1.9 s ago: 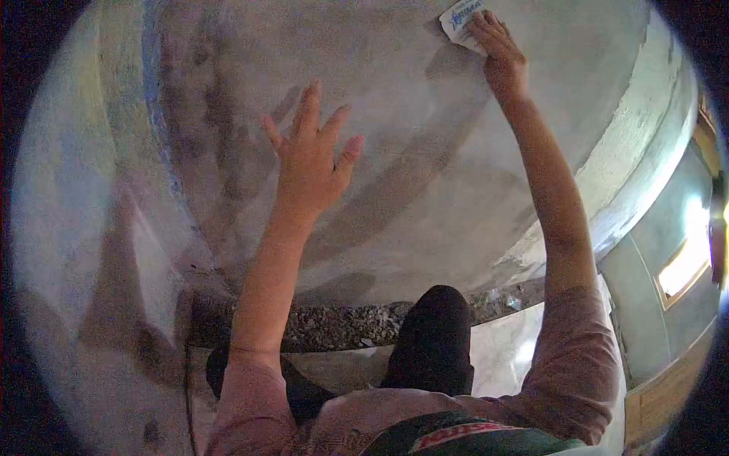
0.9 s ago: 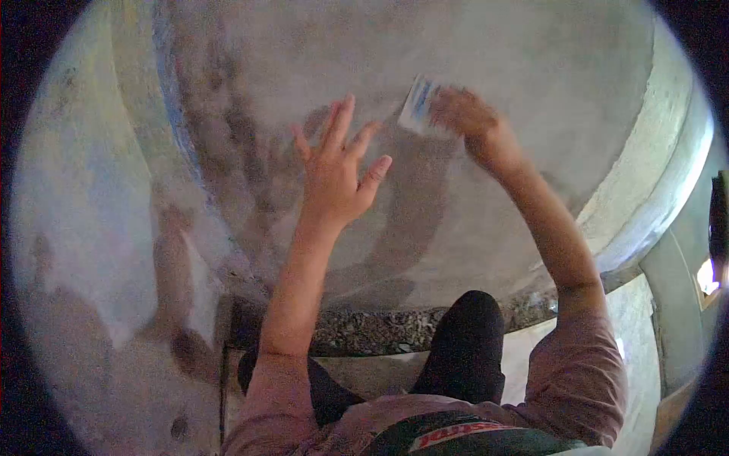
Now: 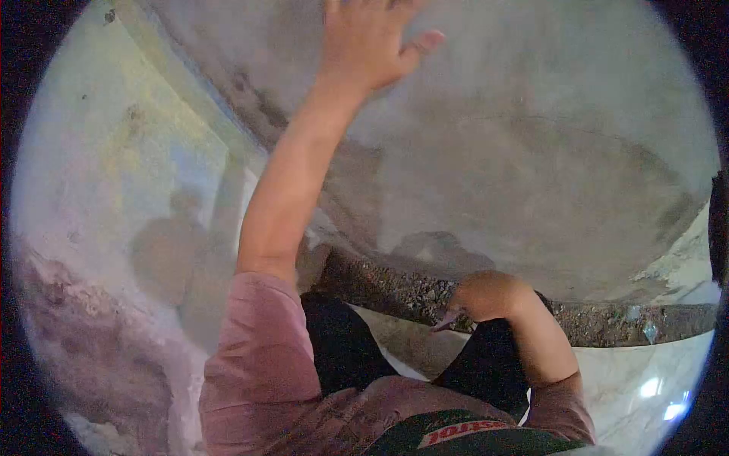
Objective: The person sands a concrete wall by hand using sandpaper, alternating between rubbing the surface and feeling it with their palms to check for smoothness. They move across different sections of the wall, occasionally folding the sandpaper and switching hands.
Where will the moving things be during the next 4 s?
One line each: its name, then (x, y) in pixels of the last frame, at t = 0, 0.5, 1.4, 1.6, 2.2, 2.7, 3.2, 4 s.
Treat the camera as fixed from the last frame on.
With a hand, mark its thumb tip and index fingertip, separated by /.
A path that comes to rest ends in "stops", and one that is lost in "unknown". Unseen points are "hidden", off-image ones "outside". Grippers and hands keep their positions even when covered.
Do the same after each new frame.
folded white sandpaper with blue print: (449, 319) (453, 319) (431, 260) (423, 251) (401, 237) outside outside outside
left hand: (436, 29)/outside (335, 87)/(301, 51) (328, 68)/(295, 31) (322, 64)/(291, 28) (262, 126)/(241, 98) (204, 137)/(200, 112) (200, 136)/(199, 114) (197, 137)/(200, 116)
right hand: (472, 311)/(461, 311) (474, 310)/(453, 314) (442, 256)/(434, 250) (435, 250)/(431, 243) (423, 249)/(409, 241) outside outside outside/(337, 2)

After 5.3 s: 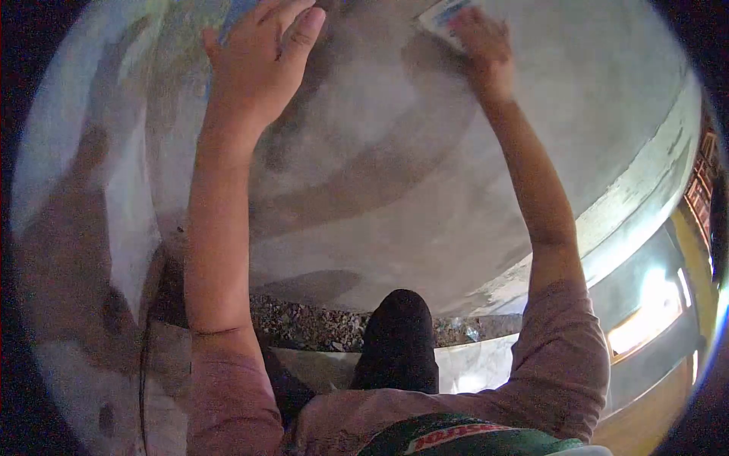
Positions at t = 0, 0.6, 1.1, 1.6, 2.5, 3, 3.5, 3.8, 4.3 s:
folded white sandpaper with blue print: (447, 18) (392, 66) (393, 72) (414, 2) (302, 223) (361, 233) (404, 187) (408, 22) (342, 83)
left hand: (315, 19)/(305, 2) outside outside (335, 38)/(327, 12) (323, 45)/(322, 12) (379, 244)/(385, 205) (384, 189)/(403, 176) (385, 40)/(422, 20) (327, 93)/(360, 71)
right hand: (459, 47)/(446, 25) (435, 66)/(416, 49) (446, 57)/(425, 36) (450, 7)/outside (335, 230)/(311, 222) (370, 251)/(364, 239) (426, 229)/(433, 211) (393, 283)/(382, 268) (374, 310)/(361, 296)

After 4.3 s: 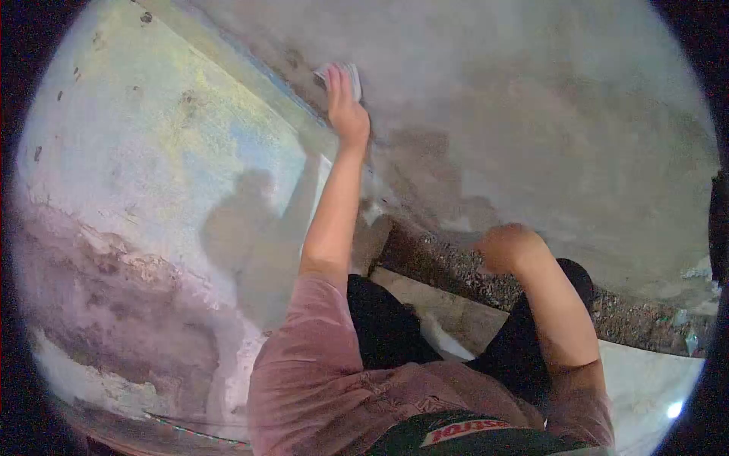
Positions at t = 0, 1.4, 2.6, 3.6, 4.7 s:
folded white sandpaper with blue print: (345, 82) (307, 32) hidden (353, 99) (348, 96)
left hand: (346, 94)/(343, 67) (317, 36)/(308, 18) (315, 38)/(303, 15) (351, 108)/(348, 83) (350, 107)/(343, 84)
right hand: (484, 268)/(479, 251) (473, 263)/(474, 246) (472, 269)/(469, 252) (471, 273)/(464, 254) (471, 258)/(443, 239)

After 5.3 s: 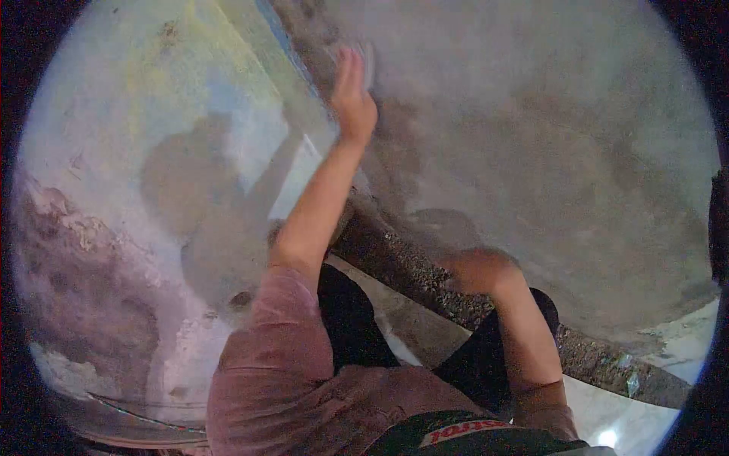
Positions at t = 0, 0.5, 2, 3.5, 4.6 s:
folded white sandpaper with blue print: (361, 63) (332, 7) (371, 85) outside (341, 23)
left hand: (359, 77)/(359, 47) (326, 15)/outside (366, 95)/(369, 65) (328, 3)/outside (339, 48)/(336, 18)

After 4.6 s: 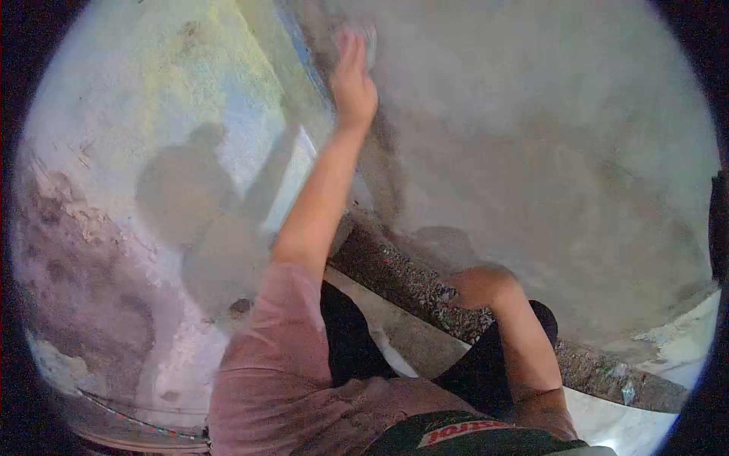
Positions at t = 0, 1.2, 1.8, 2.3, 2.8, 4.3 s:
folded white sandpaper with blue print: (360, 42) (373, 82) (367, 96) (376, 100) (361, 57) (386, 127)
left hand: (357, 66)/(356, 37) (367, 99)/(374, 70) (363, 107)/(370, 82) (368, 110)/(374, 84) (361, 83)/(364, 54) (372, 145)/(382, 125)
right hand: (453, 305)/(444, 282) (448, 308)/(439, 283) (450, 306)/(441, 285) (446, 307)/(437, 282) (451, 303)/(444, 280) (451, 291)/(441, 266)

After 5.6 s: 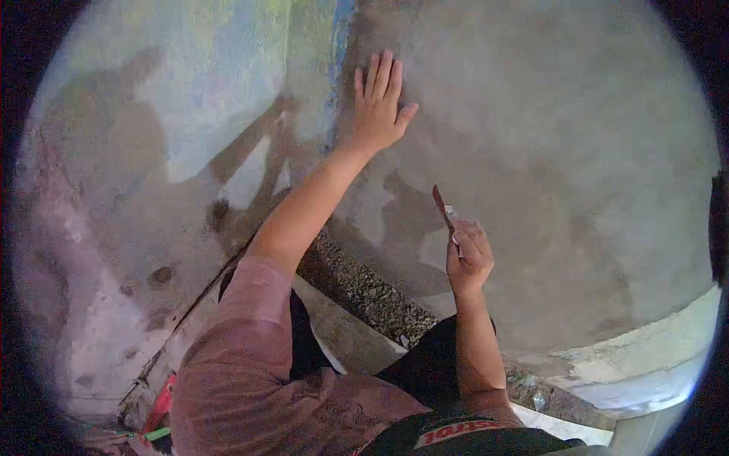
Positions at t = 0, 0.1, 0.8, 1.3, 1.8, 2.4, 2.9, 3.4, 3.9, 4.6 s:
folded white sandpaper with blue print: (445, 212) (446, 216) (403, 88) (392, 103) (376, 53) (368, 86) (372, 65) outside (367, 57) outside
left hand: (419, 106)/(399, 62) (413, 102)/(397, 60) (362, 59)/(349, 34) (345, 53)/(326, 26) (329, 43)/(315, 20) (325, 60)/(328, 55) (324, 56)/(327, 55) (329, 54)/(331, 50) (325, 50)/(329, 48) (319, 52)/(324, 52)
right hand: (454, 238)/(456, 229) (451, 239)/(450, 227) (444, 104)/(423, 91) (426, 90)/(405, 80) (411, 69)/(398, 65) (407, 74)/(388, 64) (408, 69)/(390, 62) outside (404, 35)/(380, 28) (403, 13)/(387, 3)

